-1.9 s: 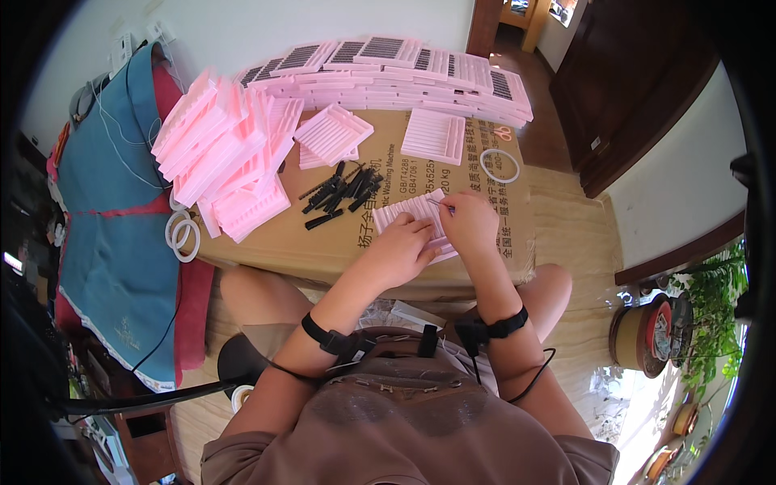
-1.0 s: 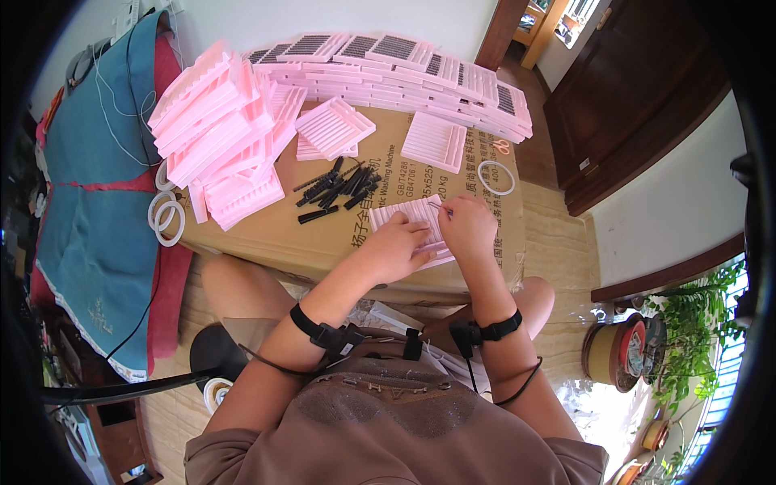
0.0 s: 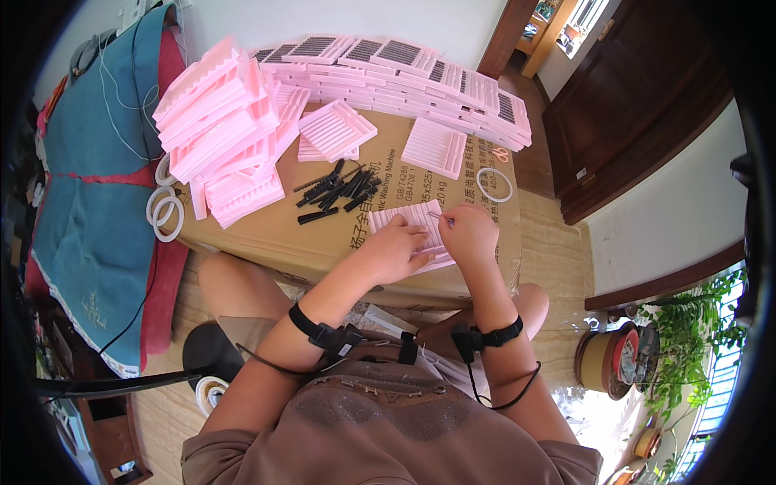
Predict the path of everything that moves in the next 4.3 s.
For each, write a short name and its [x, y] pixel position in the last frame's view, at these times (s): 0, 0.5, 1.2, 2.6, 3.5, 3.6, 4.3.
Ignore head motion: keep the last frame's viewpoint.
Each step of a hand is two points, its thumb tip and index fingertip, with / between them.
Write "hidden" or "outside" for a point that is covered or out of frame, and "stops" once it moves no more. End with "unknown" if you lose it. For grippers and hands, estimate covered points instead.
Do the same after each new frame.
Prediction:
pink grooved lash tray: [413, 236] [412, 237] [413, 238] [390, 201] [393, 225] [393, 225] [386, 223]
blue tweezers: [443, 216] [439, 217] [442, 218] [478, 228] stops
left hand: [428, 258]/[425, 238] [429, 259]/[425, 241] [428, 259]/[426, 240] [365, 197]/[376, 183] [382, 220]/[391, 201] [380, 219]/[389, 199] [370, 213]/[379, 193]
right hand: [445, 219]/[446, 219] [443, 217]/[443, 218] [450, 217]/[450, 218] [402, 229]/[409, 226] [399, 214]/[401, 206] [399, 214]/[403, 209] [388, 208]/[395, 203]

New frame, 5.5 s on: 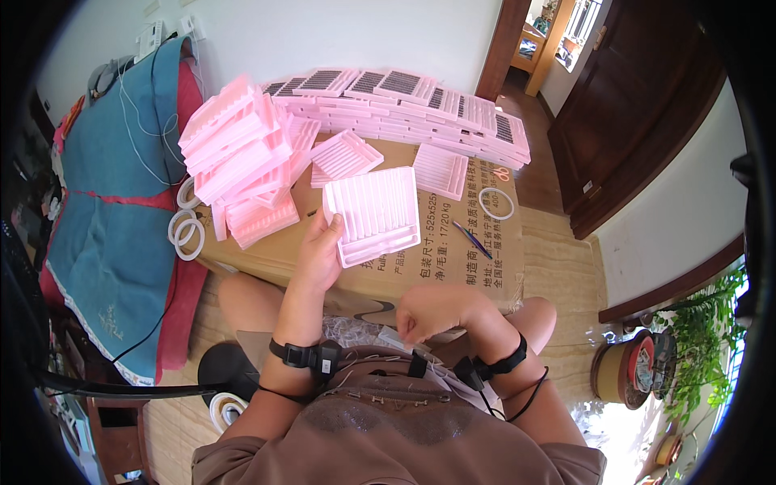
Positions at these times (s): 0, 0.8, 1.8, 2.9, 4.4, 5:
pink grooved lash tray: [373, 217] [384, 225] [371, 217] [369, 208] [421, 260] [421, 260]
left hand: [340, 213]/[349, 195] [351, 223]/[359, 203] [336, 216]/[343, 194] [331, 211]/[338, 190] [389, 269]/[388, 265] [355, 219]/[349, 211]
right hand: [405, 332]/[406, 325] [425, 209]/[430, 204] [396, 300]/[392, 292] [403, 294]/[401, 291] [455, 214]/[460, 211] [421, 231]/[428, 228]

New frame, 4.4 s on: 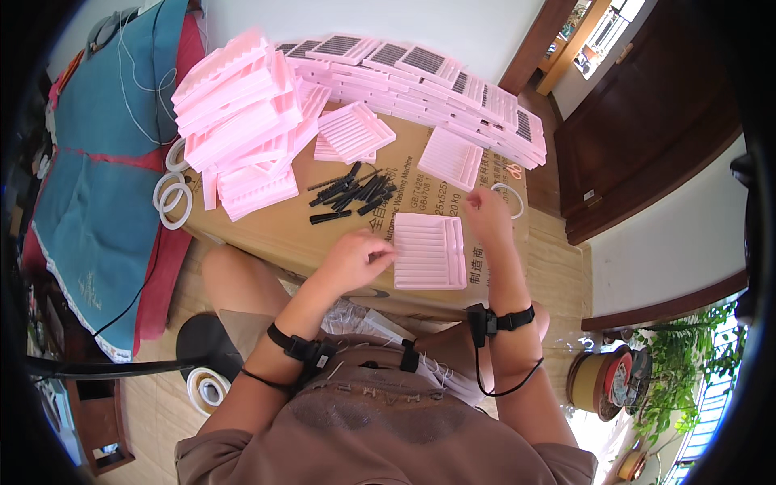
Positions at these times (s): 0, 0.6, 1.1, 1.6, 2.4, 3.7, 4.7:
bunch of black lash strips: hidden [347, 178] [352, 183] [366, 195] [356, 192] [366, 191] [380, 197]
black lash strip: hidden hidden hidden hidden [383, 185] [420, 198] [409, 199]
left hand: [390, 257]/[390, 252] [359, 199]/[353, 190] [358, 186]/[352, 186] [362, 196]/[367, 202] [369, 190]/[375, 196] [381, 189]/[390, 193] [392, 193]/[396, 200]
right hand: [464, 206]/[469, 203] [427, 220]/[434, 218] [414, 209]/[419, 208] [371, 193]/[369, 194] [387, 184]/[388, 181] [425, 204]/[422, 202] [415, 206]/[413, 201]

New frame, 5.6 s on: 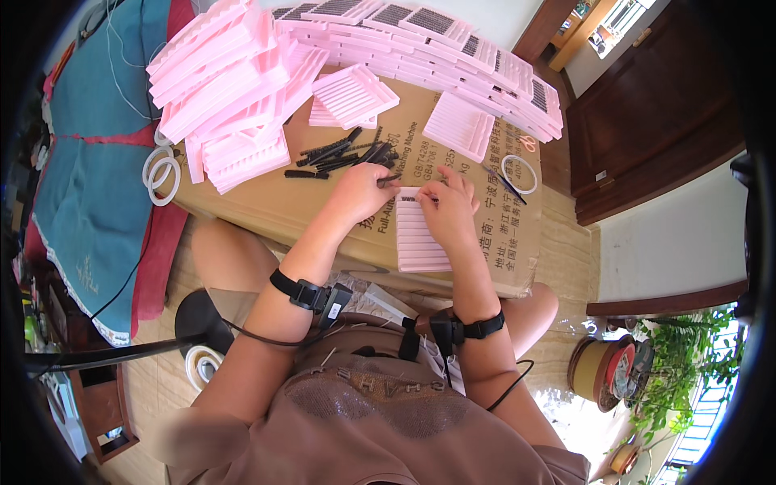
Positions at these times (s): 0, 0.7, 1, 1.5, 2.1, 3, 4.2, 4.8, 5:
left hand: [394, 191]/[391, 187] [400, 200]/[392, 187] [403, 198]/[392, 186] [403, 199]/[392, 186] [403, 197]/[390, 186] [395, 167]/[415, 159] [392, 198]/[393, 193] stops
right hand: [420, 198]/[421, 196] [420, 199]/[422, 198] [420, 202]/[424, 200] [440, 203]/[446, 201] [463, 203]/[457, 195] [413, 172]/[414, 169] [422, 204]/[423, 202] stops

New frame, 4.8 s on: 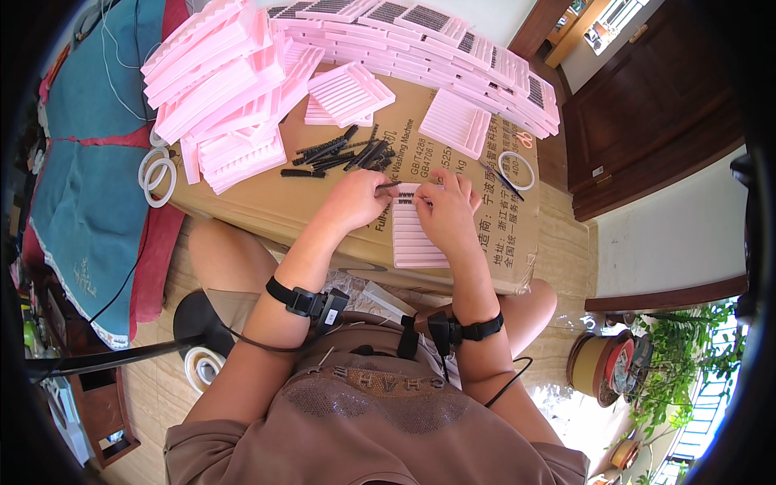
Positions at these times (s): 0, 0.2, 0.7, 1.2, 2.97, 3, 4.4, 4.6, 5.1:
left hand: [387, 198]/[390, 193] [387, 198]/[391, 192] [397, 201]/[388, 194] [399, 200]/[389, 194] [393, 184]/[404, 189] [396, 185]/[407, 191] [388, 201]/[389, 195] [387, 202]/[388, 195] [395, 205]/[388, 196]
right hand: [420, 201]/[420, 198] [420, 201]/[420, 199] [419, 200]/[419, 198] [437, 205]/[441, 203] [410, 173]/[407, 173] [406, 175]/[403, 176] [418, 206]/[420, 206] stops

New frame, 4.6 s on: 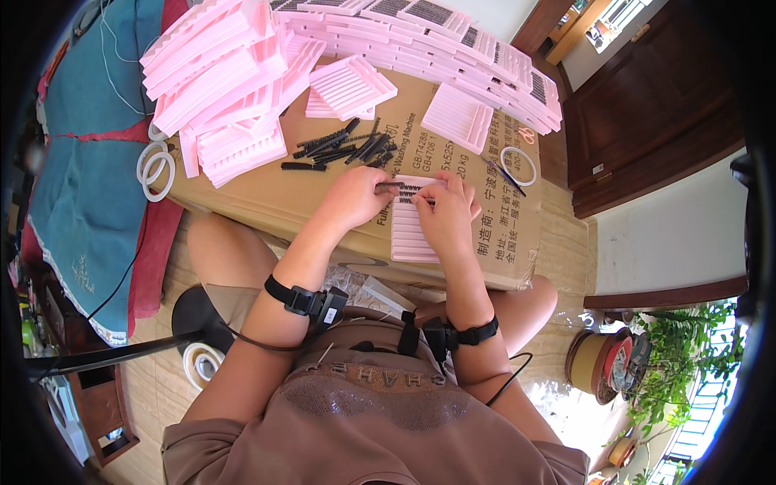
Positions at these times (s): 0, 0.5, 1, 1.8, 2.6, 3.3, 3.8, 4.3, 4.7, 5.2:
bunch of black lash strips: [389, 184] [393, 183] [393, 183] [393, 182] [378, 171] [411, 179] [380, 172] [392, 194] [392, 193] [400, 192]
black lash strip: hidden hidden hidden hidden hidden hidden [437, 180] [410, 207] [410, 207] [417, 208]
left hand: [388, 196]/[390, 189] [396, 199]/[389, 191] [399, 199]/[389, 193] [398, 199]/[389, 192] [394, 187]/[391, 182] [415, 186]/[423, 190] [380, 181]/[386, 185] [386, 202]/[389, 196] [388, 202]/[391, 196] [399, 205]/[391, 196]
right hand: [418, 202]/[419, 201] [417, 202]/[419, 201] [438, 207]/[444, 206] [464, 211]/[452, 205] [428, 206]/[415, 201] [411, 170]/[405, 171] [441, 186]/[438, 182] [419, 208]/[420, 207] stops

